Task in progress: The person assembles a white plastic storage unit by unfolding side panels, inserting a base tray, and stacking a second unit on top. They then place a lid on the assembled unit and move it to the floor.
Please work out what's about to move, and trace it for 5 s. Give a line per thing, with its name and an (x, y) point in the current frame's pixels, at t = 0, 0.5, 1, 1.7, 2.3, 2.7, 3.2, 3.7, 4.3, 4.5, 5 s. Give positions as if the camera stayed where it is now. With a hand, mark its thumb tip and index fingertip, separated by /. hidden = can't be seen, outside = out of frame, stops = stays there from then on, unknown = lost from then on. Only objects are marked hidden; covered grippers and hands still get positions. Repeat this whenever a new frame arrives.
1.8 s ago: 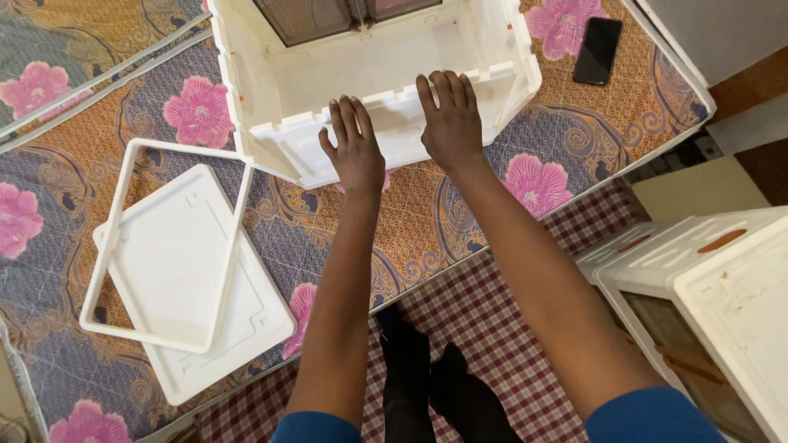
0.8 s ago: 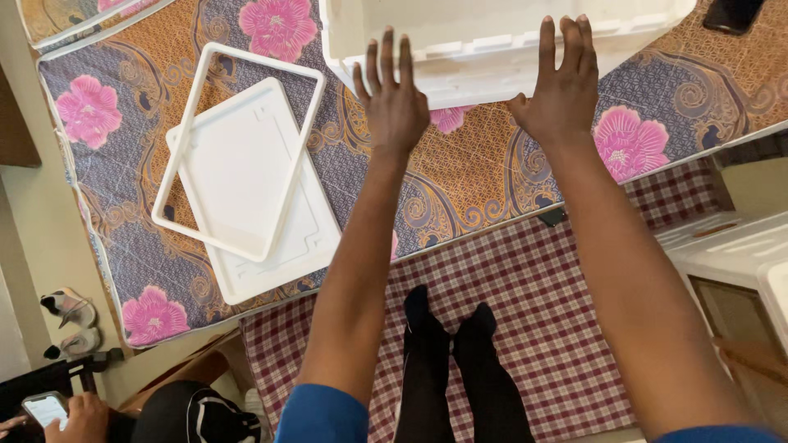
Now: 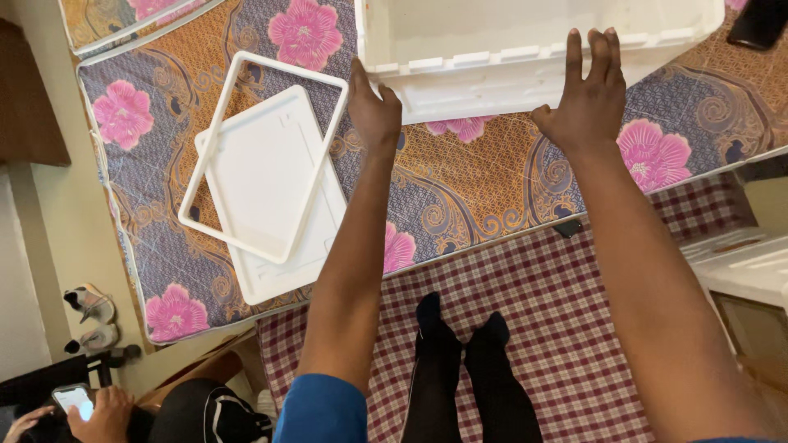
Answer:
white plastic storage box with brown doors: (523, 43) (493, 25) (491, 26) outside stops
left hand: (380, 85)/(351, 51) (485, 99)/(496, 30) (496, 105)/(497, 29) (491, 78)/(452, 29) (387, 121)/(391, 71) (359, 139)/(378, 72) (352, 128)/(364, 66) (327, 110)/(342, 49) (355, 105)/(398, 45) (365, 85)/(401, 28) (391, 37)/outside
right hand: (547, 104)/(577, 38) (584, 101)/(590, 22) (611, 94)/(680, 22) (616, 77)/(696, 16) (701, 115)/(757, 49) (768, 131)/outside (768, 143)/outside outside outside outside outside

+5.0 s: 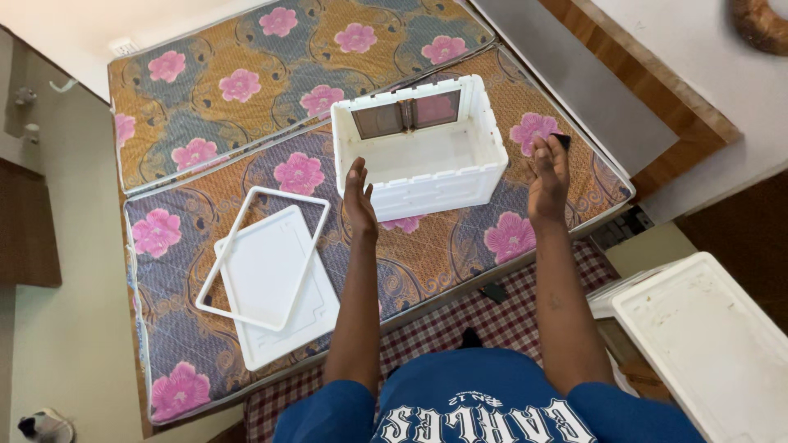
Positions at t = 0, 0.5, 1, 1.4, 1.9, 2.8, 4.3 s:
left hand: (355, 174)/(357, 159) (339, 162)/(336, 154) (329, 156)/(326, 162) (339, 153)/(327, 166) (352, 150)/(345, 148) (275, 212)/(282, 190) (251, 290)/(265, 294)
right hand: (543, 154)/(550, 137) (531, 119)/(533, 108) (501, 123)/(517, 120) (494, 134)/(509, 130) (515, 118)/(524, 109) (448, 153)/(455, 133) (302, 224)/(311, 222)

